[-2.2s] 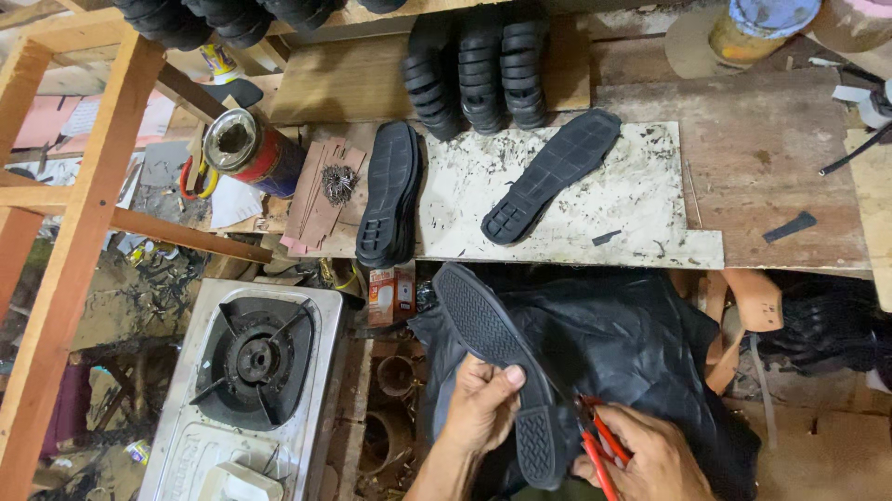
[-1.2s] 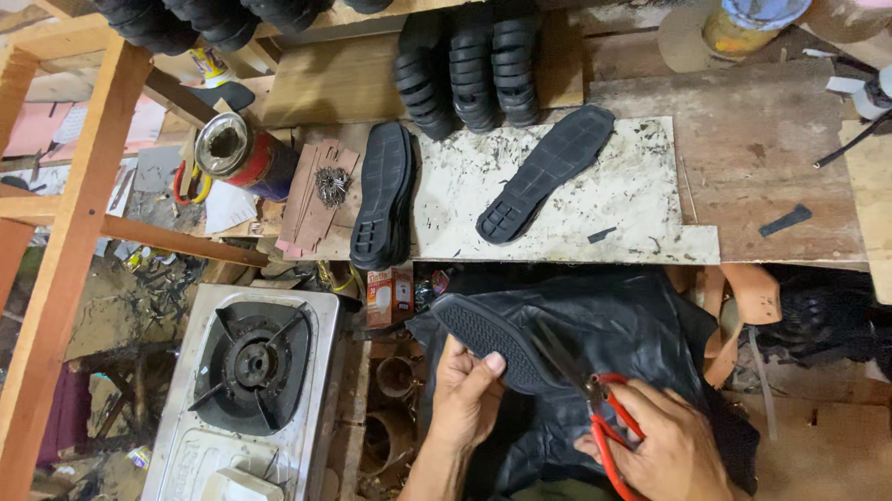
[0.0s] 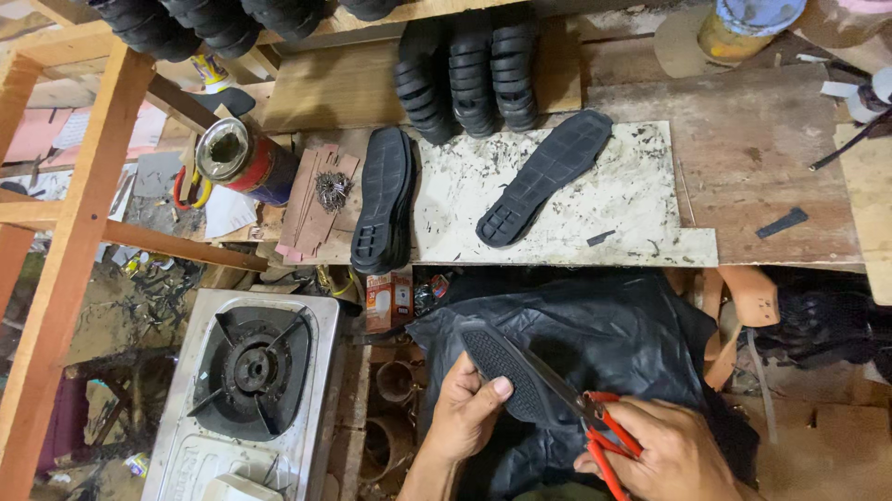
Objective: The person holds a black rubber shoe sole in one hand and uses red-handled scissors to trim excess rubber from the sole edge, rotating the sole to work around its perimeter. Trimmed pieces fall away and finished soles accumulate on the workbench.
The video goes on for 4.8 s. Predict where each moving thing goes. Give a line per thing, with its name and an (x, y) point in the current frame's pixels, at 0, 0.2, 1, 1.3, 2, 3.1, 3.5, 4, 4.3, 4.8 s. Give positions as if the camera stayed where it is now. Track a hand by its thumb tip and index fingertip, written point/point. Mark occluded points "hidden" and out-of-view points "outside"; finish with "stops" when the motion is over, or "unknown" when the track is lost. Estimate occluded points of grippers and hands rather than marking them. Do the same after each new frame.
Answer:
red-handled scissors: (584, 408) (586, 404) (602, 411) (618, 423) (624, 438) (649, 458) (624, 422) (630, 367) (613, 407) (612, 433)
black rubber shoe sole: (520, 383) (531, 393) (519, 396) (521, 406) (521, 416) (527, 441) (554, 456) (551, 396) (463, 336) (460, 343)
left hand: (509, 385)/(510, 350) (515, 393)/(520, 356) (504, 387)/(515, 375) (505, 396)/(516, 385) (507, 407)/(520, 394) (517, 442)/(529, 424) (544, 454)/(560, 433) (524, 415)/(561, 377) (473, 351)/(461, 318) (467, 357)/(452, 320)
right hand: (582, 467)/(593, 400) (587, 462)/(598, 400) (602, 473)/(607, 399) (629, 491)/(630, 413) outside/(631, 449) outside/(665, 454) (625, 488)/(634, 447) (596, 428)/(595, 411) (613, 461)/(622, 415) (614, 490)/(623, 424)

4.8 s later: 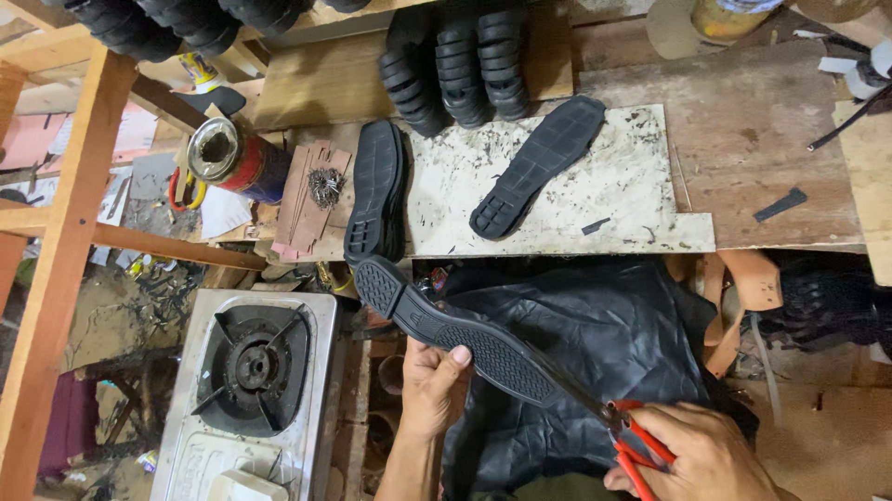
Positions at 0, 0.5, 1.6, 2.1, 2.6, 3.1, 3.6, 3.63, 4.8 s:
red-handled scissors: (612, 420) (604, 415) (603, 421) (609, 433) (610, 433) (618, 417) (603, 431) (604, 430) (591, 417)
black rubber shoe sole: (457, 335) (467, 348) (483, 364) (487, 369) (489, 370) (480, 352) (529, 384) (529, 384) (533, 395)
left hand: (464, 350)/(448, 313) (474, 364)/(461, 325) (491, 386)/(487, 348) (495, 393)/(496, 353) (497, 394)/(498, 357) (478, 372)/(491, 349) (515, 373)/(507, 337) (516, 373)/(509, 337) (526, 389)/(514, 364)
right hand: (615, 477)/(623, 411) (608, 472)/(614, 403) (605, 483)/(611, 413) (615, 494)/(617, 422) (620, 497)/(619, 427) (627, 476)/(634, 442) (602, 471)/(594, 420) (604, 470)/(595, 421) (598, 449)/(589, 417)

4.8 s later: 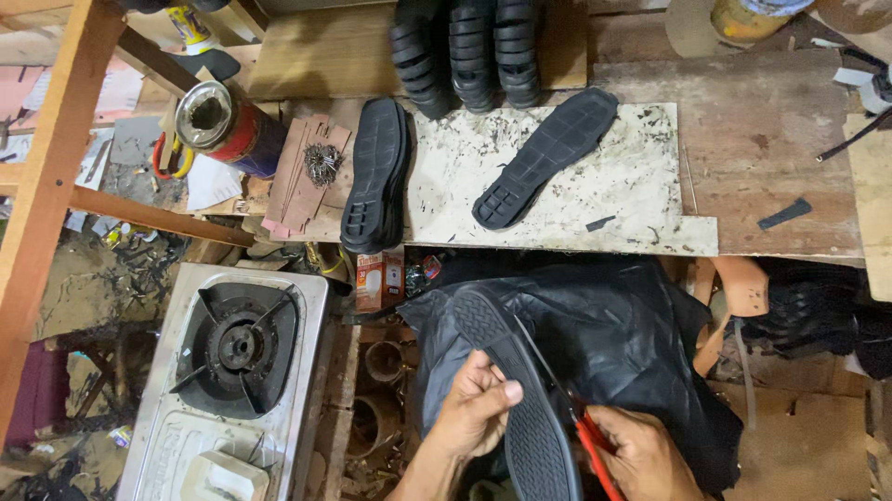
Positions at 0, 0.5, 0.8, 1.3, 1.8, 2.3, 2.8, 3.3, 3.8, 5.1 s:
red-handled scissors: (577, 413) (584, 437) (587, 438) (586, 419) (559, 383) (585, 416) (588, 409) (605, 433) (626, 406) (593, 372)
black rubber shoe sole: (523, 390) (509, 377) (519, 381) (495, 370) (523, 385) (494, 385) (500, 393) (505, 406) (483, 386) (492, 414)
left hand: (517, 383)/(505, 358) (496, 365)/(493, 338) (504, 365)/(499, 330) (466, 332)/(469, 304) (511, 378)/(520, 347) (484, 386)/(499, 356) (485, 399)/(502, 361) (485, 408)/(508, 366) (487, 435)/(496, 343) (467, 342)/(521, 368)
right hand: (582, 445)/(575, 413) (586, 481)/(580, 441) (576, 474)/(581, 439) (588, 466)/(595, 437) (547, 431)/(564, 367) (584, 473)/(599, 415) (587, 475)/(597, 397) (616, 496)/(619, 432) (633, 465)/(648, 428) (604, 415)/(620, 363)

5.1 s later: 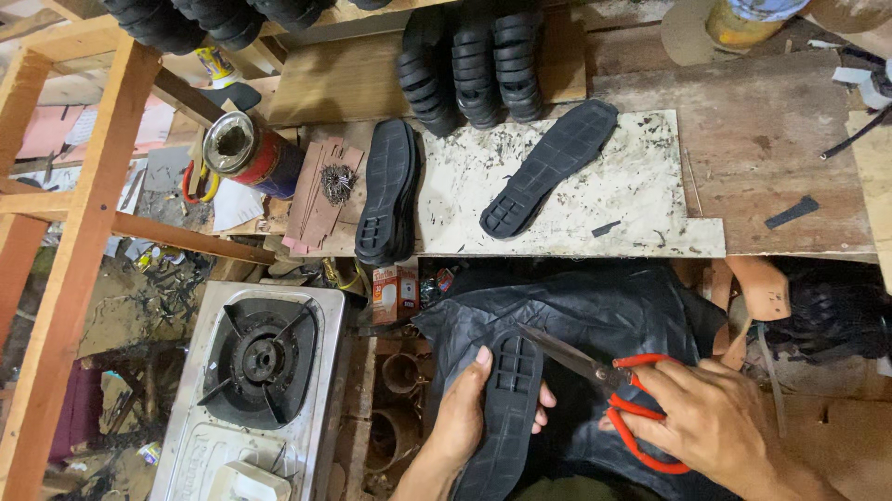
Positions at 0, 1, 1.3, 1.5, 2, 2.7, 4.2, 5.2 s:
red-handled scissors: (608, 377) (589, 389) (618, 376) (613, 380) (600, 394) (600, 400) (621, 408) (615, 433)
black rubber shoe sole: (507, 420) (542, 401) (417, 301) (343, 167) (387, 190) stops
black rubber shoe sole: (548, 167) (548, 167) (548, 167) (548, 167) (548, 167) (548, 167) (498, 306) (496, 332)
left hand: (479, 349)/(535, 374) (494, 373)/(512, 327) (400, 327)/(348, 289) (367, 235)/(322, 226) (400, 239)/(376, 231) (400, 249)/(375, 223) (508, 329)/(498, 295) (508, 369)/(499, 328)
right hand: (621, 421)/(635, 367) (587, 427)/(600, 389) (608, 411)/(621, 379) (605, 402)/(604, 380) (584, 391)/(588, 372) (585, 396)/(591, 378) (614, 455)/(628, 403) (609, 484)/(618, 438)

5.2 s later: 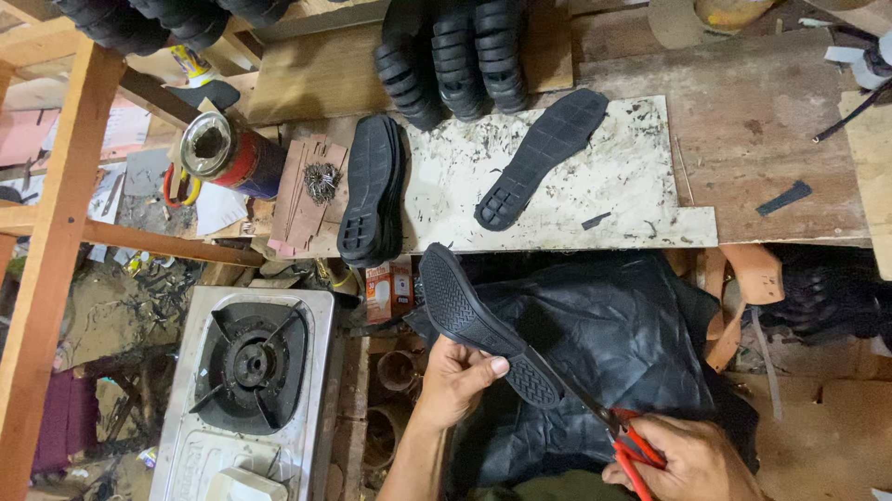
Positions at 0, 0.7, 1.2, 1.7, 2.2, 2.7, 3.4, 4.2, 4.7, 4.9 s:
red-handled scissors: (612, 424) (607, 415) (588, 419) (590, 426) (584, 417) (585, 418) (598, 419) (589, 407) (588, 406) (584, 397)
black rubber shoe sole: (488, 330) (472, 329) (495, 350) (484, 348) (511, 372) (519, 378) (512, 361) (514, 372) (519, 383) (530, 392)
left hand: (502, 366)/(492, 324) (485, 348)/(470, 308) (511, 365)/(493, 315) (489, 357)/(476, 317) (523, 382)/(515, 333) (529, 384)/(522, 341) (494, 359)/(483, 317) (501, 373)/(499, 330) (503, 382)/(504, 338) (523, 395)/(525, 347)
right hand: (606, 476)/(615, 429) (598, 458)/(616, 429) (581, 458)/(598, 426) (586, 467)/(597, 431) (582, 457)/(588, 412) (588, 458)/(592, 417) (593, 456)/(621, 445) (579, 460)/(591, 400) (577, 458)/(586, 398) (583, 454)/(591, 389)

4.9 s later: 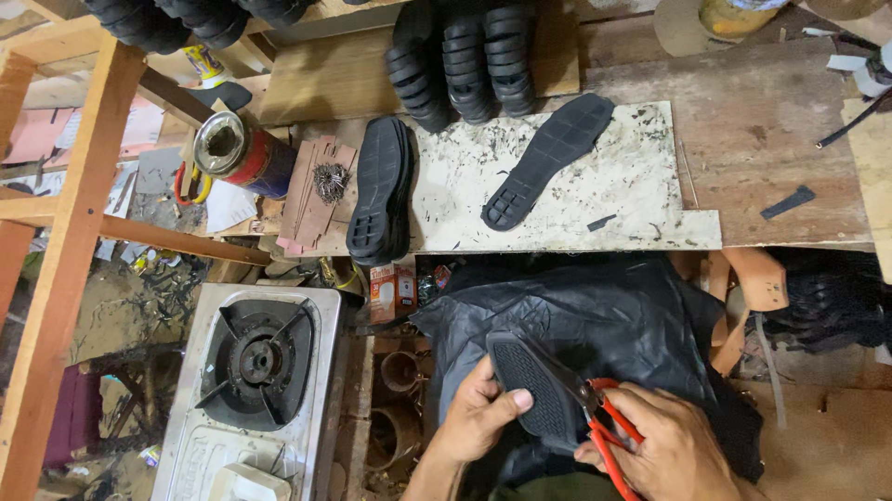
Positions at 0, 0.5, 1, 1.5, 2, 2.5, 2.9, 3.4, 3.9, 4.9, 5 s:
red-handled scissors: (587, 398) (612, 402) (611, 420) (625, 430) (629, 425) (650, 335) (612, 368) (599, 413) (606, 431) stops
black rubber shoe sole: (534, 391) (511, 380) (510, 399) (514, 410) (518, 416) (579, 400) (495, 348) (462, 345) (457, 355) (484, 370) (477, 368)
left hand: (526, 395)/(529, 347) (494, 375)/(503, 351) (497, 389)/(509, 370) (497, 403)/(510, 385) (503, 409)/(520, 392) (556, 485)/(578, 459) (507, 367)/(513, 344) (475, 371)/(475, 337) (477, 378)/(472, 341) (501, 399)/(506, 372) (502, 403)/(506, 375)
right hand: (586, 455)/(595, 390) (613, 461)/(618, 404) (621, 482)/(621, 409) (635, 491)/(631, 414) (651, 491)/(639, 423) (616, 388)/(623, 362) (593, 428)/(598, 390) (602, 475)/(611, 406) (606, 495)/(612, 418) (606, 484)/(612, 415) (616, 490)/(617, 419)

